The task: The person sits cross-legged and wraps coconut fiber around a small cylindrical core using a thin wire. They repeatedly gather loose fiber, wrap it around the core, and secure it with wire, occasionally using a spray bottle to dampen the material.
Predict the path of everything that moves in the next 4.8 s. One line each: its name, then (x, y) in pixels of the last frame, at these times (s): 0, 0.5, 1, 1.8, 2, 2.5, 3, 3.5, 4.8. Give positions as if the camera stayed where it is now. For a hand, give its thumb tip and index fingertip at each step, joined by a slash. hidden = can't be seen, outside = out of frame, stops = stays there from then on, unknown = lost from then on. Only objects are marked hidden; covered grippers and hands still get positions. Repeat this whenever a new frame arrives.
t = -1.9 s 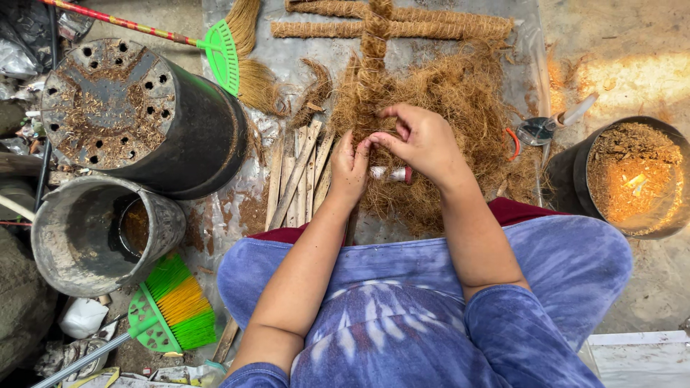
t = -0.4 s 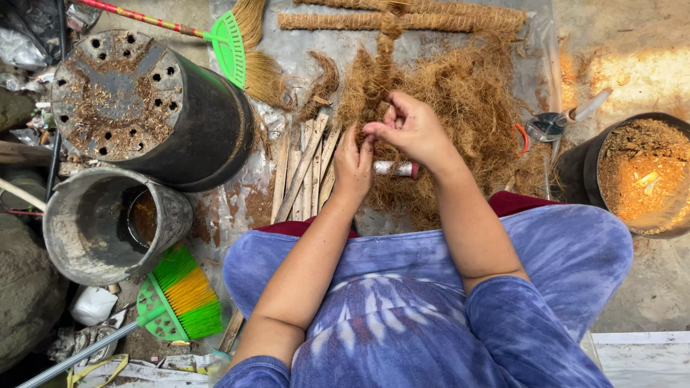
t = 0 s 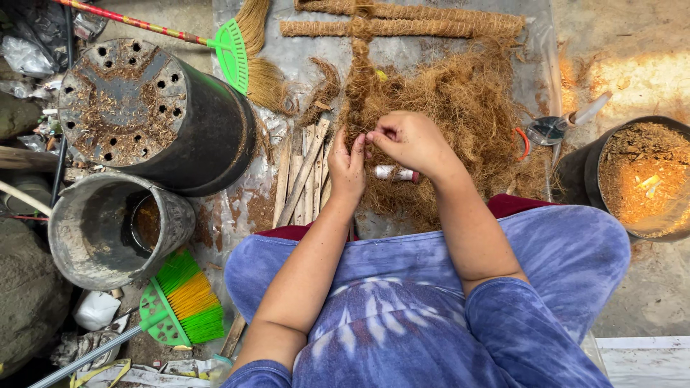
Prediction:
coconut fiber wrapped wooden stick: (359, 81) (355, 78) (356, 80) (386, 79) (411, 80) (406, 78) (409, 83) (413, 83) (486, 116)
thin binding wire: hidden (348, 132) (362, 133) (382, 133) (385, 132) (391, 130) (398, 136) (401, 144) hidden
left hand: (362, 138)/(350, 126) (356, 139)/(349, 123) (355, 141)/(366, 135) (368, 132)/(368, 125) (388, 139)/(383, 134) (381, 142)/(386, 126) (391, 141)/(397, 142) (391, 143)/(401, 147) (426, 163)/(436, 190)
right hand: (372, 138)/(381, 137) (356, 154)/(360, 152) (365, 133)/(384, 128) (395, 142)/(407, 140) (392, 141)/(391, 140) (404, 138)/(414, 152) (410, 142)/(422, 155) (409, 149)/(425, 156) (448, 180)/(441, 149)

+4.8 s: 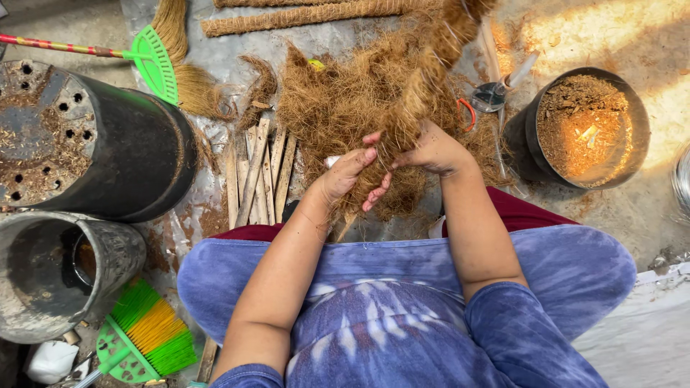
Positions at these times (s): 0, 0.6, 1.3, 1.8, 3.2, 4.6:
coconut fiber wrapped wooden stick: (420, 92) (416, 72) (386, 75) (427, 80) (367, 87) (359, 72)
left hand: (370, 149)/(385, 175) (381, 134)/(373, 118) (369, 119)/(368, 113) (388, 125)/(404, 130) (356, 120)/(369, 114) (353, 118)/(364, 112)
right hand: (395, 163)/(383, 133) (385, 127)/(411, 130) (393, 128)/(402, 137) (403, 146)/(415, 131) (405, 112)/(396, 103) (403, 110)/(389, 94)

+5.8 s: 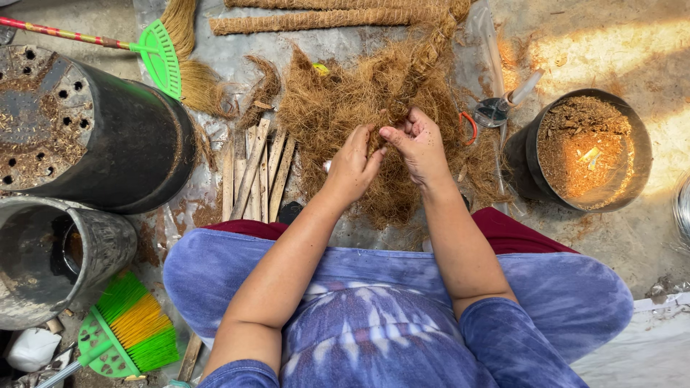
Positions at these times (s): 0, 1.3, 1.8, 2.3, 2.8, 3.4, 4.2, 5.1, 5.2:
coconut fiber wrapped wooden stick: (416, 75) (415, 96) (411, 97) (449, 78) (357, 81) (391, 93) (389, 89) (381, 99) (389, 98)
left hand: (382, 149)/(371, 126) (370, 147)/(386, 167) (366, 146)/(382, 174) (387, 144)/(385, 127) (349, 121)/(356, 116) (356, 134)/(375, 148) (372, 146)/(381, 140) (363, 147)/(381, 145) (365, 150)/(385, 153)
right hand: (384, 129)/(389, 117) (394, 156)/(382, 133) (395, 154)/(385, 136) (401, 130)/(411, 102) (431, 114)/(414, 125) (385, 148)/(378, 117) (382, 130)/(389, 122) (382, 143)/(376, 131) (385, 151)/(380, 142)

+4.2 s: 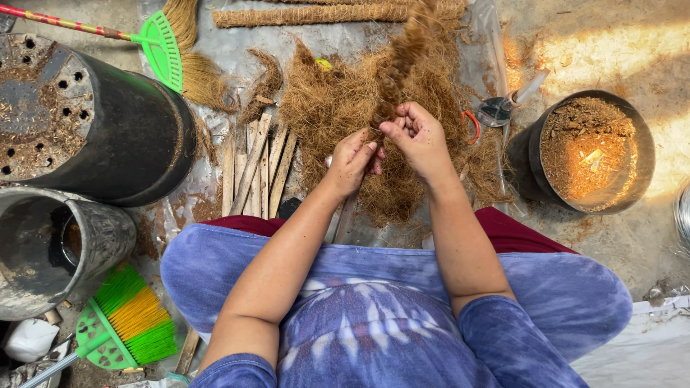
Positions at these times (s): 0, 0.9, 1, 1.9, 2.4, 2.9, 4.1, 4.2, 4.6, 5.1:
coconut fiber wrapped wooden stick: (392, 86) (384, 96) (393, 95) (463, 93) (480, 108) (503, 103) (500, 104) (499, 101) (494, 103) (486, 97)
bunch of loose coconut fiber: (364, 106) (364, 106) (364, 106) (364, 106) (364, 106) (364, 106) (421, 80) (424, 76) (406, 99) (399, 106)
left hand: (374, 143)/(383, 137) (365, 144)/(383, 143) (368, 147)/(387, 151) (312, 94)/(321, 92) (292, 149)/(287, 154) (348, 118)/(347, 114) (401, 81)/(393, 79) (401, 71)/(397, 60) (371, 105)/(369, 87) (374, 126)/(372, 122)
right hand: (384, 127)/(392, 119) (385, 141)/(379, 129) (387, 149)/(382, 139) (417, 137)/(429, 114) (416, 166)/(432, 166) (434, 176)/(465, 184) (436, 164)/(455, 163) (436, 163)/(450, 158) (432, 168)/(455, 172) (427, 171)/(453, 170)

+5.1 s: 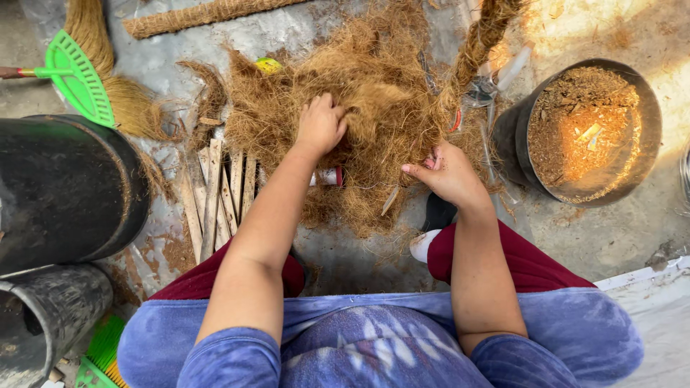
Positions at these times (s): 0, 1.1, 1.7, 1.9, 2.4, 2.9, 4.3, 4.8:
coconut fiber wrapped wooden stick: (461, 78) (399, 89) (324, 108) (304, 109) (240, 83) (218, 97) (209, 143) (215, 140)
spray bottle with white nozzle: (496, 83) (496, 83) (496, 83) (496, 83) (496, 83) (488, 90) (370, 195) (364, 198)
bunch of loose coconut fiber: (361, 108) (345, 106) stops
left hand: (343, 120)/(340, 115) (378, 168)/(365, 126) (336, 173)/(328, 152) (321, 166)/(315, 153) (283, 166)/(276, 161) (267, 165)/(261, 159) (248, 166)/(236, 156) (253, 166)/(241, 155)
right hand: (405, 170)/(434, 166) (367, 179)/(380, 180) (354, 137)/(343, 140) (350, 134)/(341, 140) (470, 83)/(538, 73) (488, 56)/(519, 31) (354, 154)/(360, 145) (341, 163)/(342, 153)

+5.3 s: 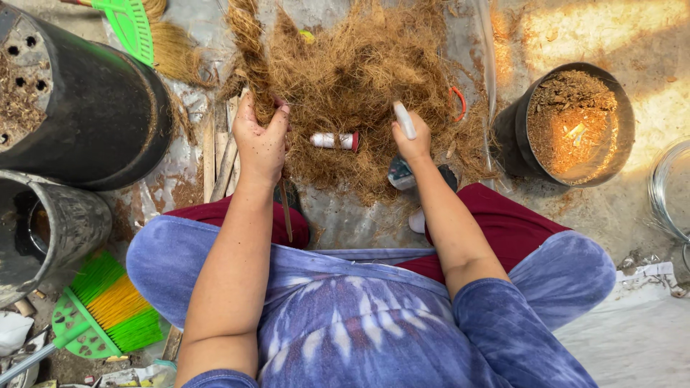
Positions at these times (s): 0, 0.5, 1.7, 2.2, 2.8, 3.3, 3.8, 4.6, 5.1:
coconut fiber wrapped wooden stick: (257, 75) (284, 81) (292, 79) (294, 78) (291, 78) (291, 79) (291, 79) (293, 75) (297, 72)
spray bottle with white nozzle: (404, 149) (397, 149) (405, 154) (409, 153) (383, 143) (403, 145) (386, 147) (394, 153) (408, 146)
left hand: (287, 107)/(278, 94) (308, 112)/(301, 101) (312, 116)/(302, 96) stops
right hand: (388, 116)/(395, 113) (379, 124)/(387, 116) (388, 127)/(396, 123) (392, 126)/(396, 121) (364, 118)/(369, 115) (388, 118)/(395, 113) (362, 127)/(363, 121) (369, 134)/(370, 128) (388, 121)/(393, 117)

